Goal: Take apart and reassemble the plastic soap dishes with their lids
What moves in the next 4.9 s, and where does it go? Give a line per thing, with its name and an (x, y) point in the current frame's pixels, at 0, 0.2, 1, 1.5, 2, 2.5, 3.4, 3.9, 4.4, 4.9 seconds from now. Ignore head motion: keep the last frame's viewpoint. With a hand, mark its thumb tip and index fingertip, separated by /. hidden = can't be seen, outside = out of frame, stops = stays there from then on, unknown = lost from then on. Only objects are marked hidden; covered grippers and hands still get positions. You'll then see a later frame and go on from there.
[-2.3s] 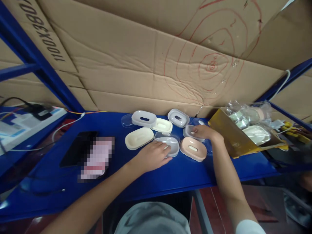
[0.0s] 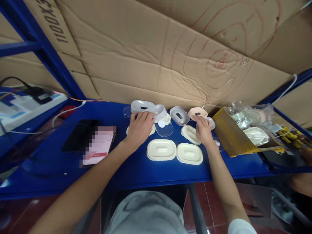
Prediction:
grey slotted soap dish insert: (156, 112) (153, 110) (156, 121) (158, 120) (158, 119) (158, 119) (155, 139) (152, 156) stops
cream soap dish base: (161, 150) (161, 150) (161, 150) (161, 150) (161, 150) (151, 155) (152, 160) (152, 158) stops
clear lid with sticker: (164, 127) (164, 127) (164, 127) (164, 127) (164, 127) (164, 127) (164, 127) (164, 127) (171, 131) (158, 151)
left hand: (153, 119)/(153, 117) (151, 117)/(150, 115) (159, 132)/(166, 130) (150, 126)/(160, 123) (164, 149)/(155, 151) (149, 166)/(149, 163) (149, 164)/(149, 150) (147, 170)/(149, 167) (150, 170)/(151, 164) (151, 171)/(157, 159)
right hand: (197, 126)/(190, 117) (178, 134)/(171, 128) (182, 135)/(173, 134) (184, 130)/(181, 128) (186, 131)/(189, 140) (176, 139)/(169, 136) (166, 151)/(158, 142) (161, 171)/(154, 160) (177, 141)/(175, 139) (180, 151)/(172, 151)

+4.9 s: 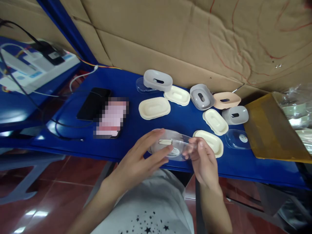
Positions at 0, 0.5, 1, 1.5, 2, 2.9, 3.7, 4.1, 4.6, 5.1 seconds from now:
grey slotted soap dish insert: (165, 143) (164, 140) (165, 138) (165, 137) (166, 138) (166, 122) stops
grey slotted soap dish insert: (235, 115) (235, 115) (235, 115) (235, 115) (235, 115) (235, 115) (237, 115) (235, 117) (237, 114) (184, 145)
cream soap dish base: (210, 144) (210, 144) (210, 144) (210, 144) (210, 144) (192, 147) (182, 147) stops
clear lid with sticker: (176, 146) (164, 138) (164, 136) (165, 136) (166, 137) (165, 120) stops
left hand: (162, 156)/(171, 148) (158, 144)/(161, 130) (159, 150)/(162, 133) (158, 149)/(164, 132) (159, 150)/(164, 133) (183, 162)/(187, 156) (171, 158)/(175, 153) (171, 158)/(175, 152) (170, 157)/(175, 152) (173, 158)/(175, 141)
right hand: (200, 143)/(189, 141) (169, 156)/(173, 135) (173, 153)/(176, 135) (172, 153)/(175, 136) (173, 153)/(173, 139) (230, 151)/(229, 138) (236, 121)/(232, 117) (238, 124)/(235, 120) (237, 120)/(238, 119) (182, 159)/(180, 153)

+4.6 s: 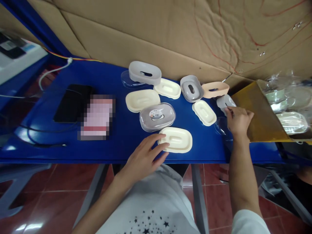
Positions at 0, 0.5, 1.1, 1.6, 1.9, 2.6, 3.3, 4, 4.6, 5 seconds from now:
grey slotted soap dish insert: (157, 117) (157, 117) (157, 117) (157, 117) (157, 117) (157, 117) (157, 117) (183, 118) (197, 113) (197, 113)
grey slotted soap dish insert: (226, 104) (177, 138) (177, 141) (176, 141) (175, 142) (175, 141) (174, 142) (226, 133) stops
cream soap dish base: (142, 100) (142, 100) (142, 100) (142, 100) (142, 100) (142, 100) (142, 100) (142, 100) (148, 120) (146, 126)
clear lid with sticker: (157, 115) (157, 115) (157, 115) (157, 115) (157, 115) (157, 115) (157, 115) (183, 116) (197, 111) (197, 111)
clear lid with sticker: (222, 127) (222, 127) (222, 127) (222, 127) (225, 137) (175, 140) (175, 141) (227, 131) stops
left hand: (165, 151)/(169, 146) (168, 152)/(168, 135) (166, 153)/(170, 145) (166, 153)/(171, 146) (164, 153)/(170, 146) (166, 155)/(170, 144) (167, 156)/(168, 146) (173, 137)/(178, 120) (146, 135)/(150, 130) (141, 137)/(143, 125)
right hand: (226, 109)/(227, 109) (176, 152)/(174, 147) (176, 156)/(167, 148) (207, 136)/(209, 124) (222, 144)/(229, 132) (178, 157)/(177, 146) (177, 156)/(174, 150) (206, 143)/(208, 132) (167, 101)/(162, 90) (157, 90)/(154, 86)

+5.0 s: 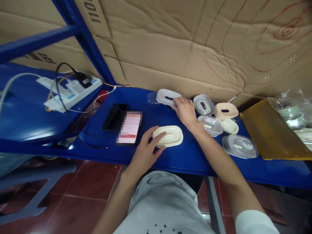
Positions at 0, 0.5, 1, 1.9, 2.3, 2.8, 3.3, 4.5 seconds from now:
grey slotted soap dish insert: (169, 98) (171, 135) (183, 143) (188, 143) (184, 144) (182, 145) stops
cream soap dish base: (168, 136) (171, 137) (183, 145) hidden hidden hidden hidden hidden
clear lid with sticker: (154, 99) (154, 99) (154, 99) (188, 141) (186, 142) (183, 144) (183, 143) (182, 142)
left hand: (163, 146)/(165, 135) (164, 148)/(166, 136) (175, 152)/(178, 144) (184, 150)/(188, 139) (180, 156)/(187, 144) (177, 157)/(184, 146) (176, 156)/(180, 143) (177, 156)/(180, 144)
right hand: (175, 108)/(173, 104) (181, 146)/(175, 142) (190, 161)/(186, 149) (195, 158)/(202, 142) (193, 158)/(191, 146) (193, 159)/(187, 148) (192, 156)/(188, 145) (193, 157)/(188, 148)

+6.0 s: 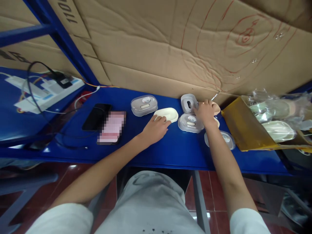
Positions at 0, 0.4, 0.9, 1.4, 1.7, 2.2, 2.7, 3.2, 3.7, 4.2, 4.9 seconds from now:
grey slotted soap dish insert: (189, 104) (178, 104) (157, 137) (157, 146) (157, 146) (154, 144) (158, 145) (160, 142) stops
cream soap dish base: (166, 116) (158, 142) (156, 149) (157, 147) (157, 148) (155, 145) hidden hidden hidden hidden hidden
clear lid with sticker: hidden hidden (189, 105) (189, 105) (189, 105) (170, 106) (158, 141) (160, 141) stops
left hand: (166, 128)/(169, 124) (153, 152)/(159, 152) (143, 160)/(146, 151) (152, 159)/(154, 154) (152, 159)/(154, 153) (158, 153)/(151, 137) (152, 153)/(153, 144) (158, 154)/(157, 144) (156, 153)/(157, 143) (155, 154)/(159, 145) (154, 150)/(154, 147)
right hand: (194, 106)/(196, 107) (186, 105)/(186, 101) (165, 145)/(159, 137) (165, 162)/(157, 156) (187, 114)/(185, 110) (182, 114)/(181, 115) (175, 150)/(175, 139) (173, 152)/(176, 135) (171, 149)/(168, 135) (169, 152)/(164, 140) (169, 154)/(165, 142)

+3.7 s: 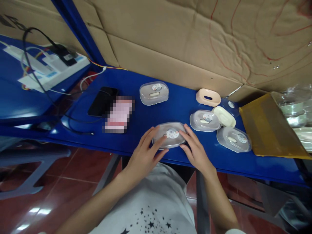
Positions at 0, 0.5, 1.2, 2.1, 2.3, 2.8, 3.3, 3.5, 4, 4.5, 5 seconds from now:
grey slotted soap dish insert: (170, 136) (171, 135) (170, 134) (160, 110) stops
peach slotted soap dish insert: (208, 98) (208, 98) (208, 98) (208, 98) (208, 98) (208, 98) (208, 98) (209, 97) (174, 138) (172, 137) (174, 139)
cream soap dish base: (224, 116) (224, 116) (224, 116) (226, 116) (227, 116) (216, 122) (179, 138) (172, 143) (171, 140) (171, 138) (174, 139)
clear lid with sticker: (171, 134) (171, 133) (171, 133) (161, 108) stops
left hand: (165, 148)/(168, 138) (163, 149)/(170, 140) (162, 144)/(163, 141) (172, 144)/(180, 135) (173, 144)/(180, 134) (173, 147)/(180, 138) (174, 153)/(177, 149) (164, 155)/(166, 153) (161, 149)/(167, 131) (164, 148)/(167, 138) (165, 149)/(168, 139)
right hand: (181, 145)/(180, 130) (178, 148)/(176, 136) (178, 150)/(177, 138) (211, 122)/(217, 112) (203, 128)/(204, 121) (205, 131)/(207, 123) (209, 117)/(204, 111) (205, 104)/(207, 99) (182, 154)/(171, 148) (191, 145)/(182, 135) (220, 111)/(227, 102)

